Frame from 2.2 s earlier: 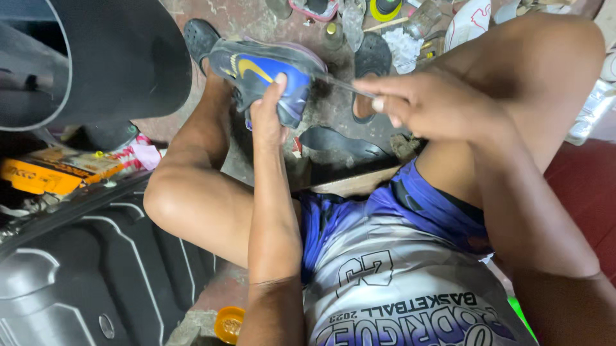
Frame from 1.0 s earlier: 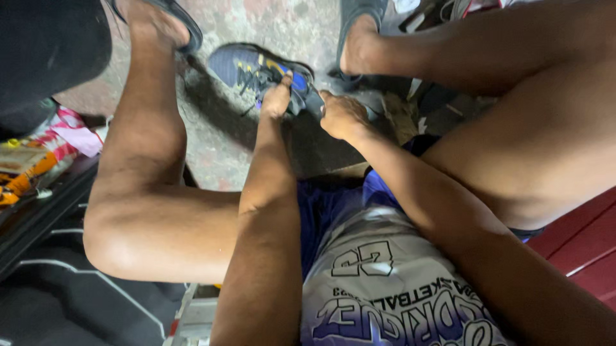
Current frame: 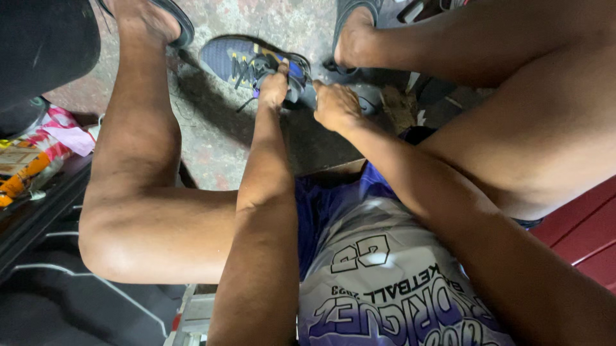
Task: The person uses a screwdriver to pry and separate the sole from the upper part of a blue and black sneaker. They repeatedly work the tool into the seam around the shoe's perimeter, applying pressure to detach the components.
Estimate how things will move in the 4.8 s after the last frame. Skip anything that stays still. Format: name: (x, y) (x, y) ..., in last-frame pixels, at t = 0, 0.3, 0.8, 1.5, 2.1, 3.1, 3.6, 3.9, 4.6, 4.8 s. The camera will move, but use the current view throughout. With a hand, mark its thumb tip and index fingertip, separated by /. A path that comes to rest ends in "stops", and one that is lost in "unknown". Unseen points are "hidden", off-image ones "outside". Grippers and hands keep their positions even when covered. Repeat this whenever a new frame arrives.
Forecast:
right hand: (321, 107)/(318, 92) (319, 101)/(315, 88) (321, 98)/(319, 85) (323, 100)/(318, 87) (322, 96)/(319, 88) stops

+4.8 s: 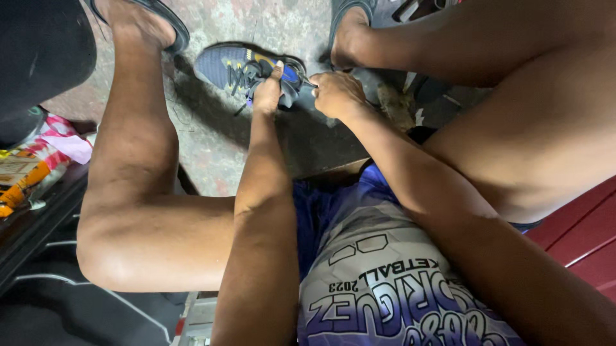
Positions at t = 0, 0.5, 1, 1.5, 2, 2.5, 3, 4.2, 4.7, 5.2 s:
blue and black sneaker: (250, 73) (250, 74) (255, 74) (250, 70) (252, 69) (251, 70) (248, 73) (224, 84) (237, 155) (196, 153)
screwdriver with yellow and black handle: (314, 86) (314, 89) (317, 82) (312, 79) (313, 75) (312, 79) (308, 80) (363, 98) (467, 188) (367, 230)
left hand: (281, 63)/(283, 82) (279, 62)/(286, 72) (279, 62)/(284, 85) (274, 61)/(284, 75) (278, 60)/(285, 77) (278, 59)/(283, 71) (275, 57)/(286, 69) (252, 98)/(252, 76) (299, 191)/(273, 151) (240, 161)/(227, 134)
right hand: (317, 93)/(311, 80) (314, 90)/(309, 77) (311, 90)/(308, 84) (316, 88)/(306, 76) (312, 80)/(306, 67) (316, 88)/(309, 75) (306, 83)/(302, 74) (374, 125)/(331, 97) (485, 213)/(412, 180) (388, 249)/(336, 208)

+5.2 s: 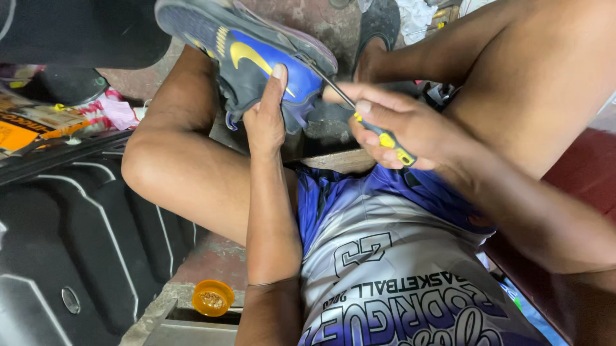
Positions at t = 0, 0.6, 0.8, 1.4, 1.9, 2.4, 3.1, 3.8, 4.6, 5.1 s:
blue and black sneaker: (252, 60) (286, 59) (292, 58) (265, 80) (274, 73) (275, 88) (283, 95) stops
screwdriver with yellow and black handle: (354, 108) (363, 116) (364, 120) (366, 180) (347, 90) (331, 94) (326, 100) (326, 102) (322, 106) (320, 114)
left hand: (278, 72)/(274, 58) (314, 73)/(317, 94) (317, 70)/(315, 102) (290, 63)/(298, 92) (295, 62)/(297, 87) (291, 79)/(292, 95) (301, 91)/(296, 98) stops
right hand: (366, 112)/(336, 96) (370, 129)/(356, 116) (367, 132)/(358, 128) (351, 153)/(351, 150) (349, 101)/(343, 77) (327, 95)/(326, 87) (329, 110)/(325, 97) (329, 112)/(324, 99) (330, 117)/(322, 102) (318, 115)/(319, 105)

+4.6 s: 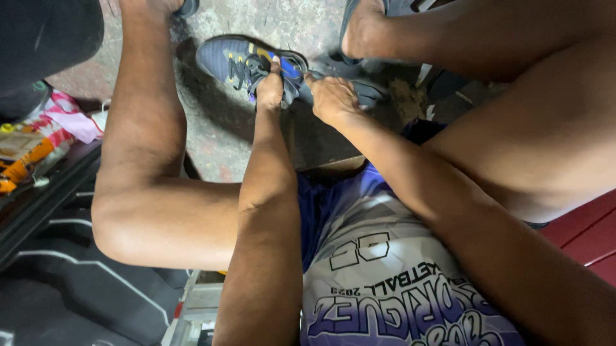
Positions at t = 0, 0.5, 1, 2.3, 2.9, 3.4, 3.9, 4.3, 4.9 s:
screwdriver with yellow and black handle: (309, 83) (307, 89) (311, 81) (311, 84) (307, 80) (321, 57) (331, 22) (308, 69) (308, 78)
left hand: (275, 57)/(274, 65) (279, 58)/(273, 62) (274, 59)/(278, 67) (277, 59)/(282, 67) (280, 70)/(282, 84) (276, 53)/(279, 66) (277, 59)/(281, 77) stops
right hand: (321, 97)/(307, 76) (305, 91)/(303, 75) (315, 89)/(309, 74) (316, 93)/(308, 74) (303, 85)/(298, 74) (317, 53)/(305, 49) (332, 26)/(320, 20) (314, 82)/(303, 65) (319, 92)/(307, 71)

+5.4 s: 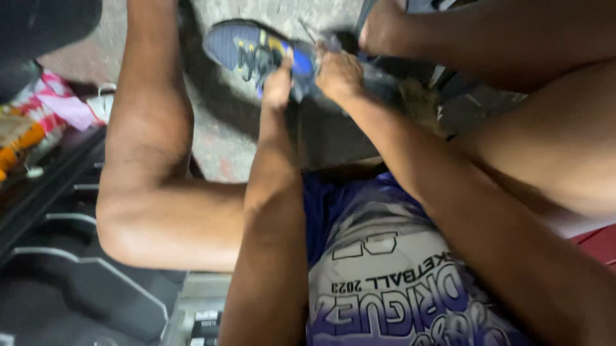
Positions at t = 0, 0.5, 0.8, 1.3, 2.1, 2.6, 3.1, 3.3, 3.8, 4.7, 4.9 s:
blue and black sneaker: (260, 55) (262, 64) (268, 57) (263, 58) (269, 81) (359, 231) (309, 190) (305, 159) (261, 74) (262, 52) (263, 53)
screwdriver with yellow and black handle: (319, 48) (328, 81) (328, 74) (319, 71) (357, 47) (452, 202) (380, 115) (327, 88) (298, 56) (292, 56) (291, 56)
left hand: (289, 55)/(295, 63) (300, 53)/(295, 67) (306, 52)/(292, 70) (294, 49)/(302, 64) (259, 67)/(279, 56) (274, 224)/(339, 184) (349, 227)/(320, 166) (306, 164)/(297, 145) (260, 40)/(247, 63) (266, 32)/(263, 29) (270, 34)/(265, 35)
right hand: (323, 72)/(319, 56) (336, 85)/(329, 79) (333, 81)/(327, 72) (329, 80)/(318, 63) (340, 66)/(347, 58) (430, 258)/(391, 170) (345, 154)/(364, 119) (302, 114)/(330, 88) (302, 67)/(294, 61) (300, 73)/(292, 41) (301, 76)/(294, 44)

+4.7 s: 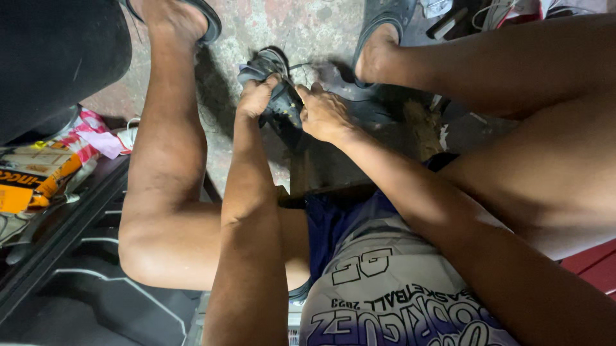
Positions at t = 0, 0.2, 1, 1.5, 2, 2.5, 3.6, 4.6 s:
left hand: (276, 75)/(274, 71) (280, 76)/(276, 75) (284, 80)/(278, 80) (284, 82)/(278, 82) (285, 82)/(274, 89) (285, 79)/(276, 79) stops
right hand: (307, 112)/(299, 85) (309, 115)/(300, 87) (304, 110)/(301, 90) (306, 109)/(299, 93) (302, 104)/(298, 93) (306, 104)/(301, 89) (304, 95)/(298, 81) (303, 102)/(295, 86)

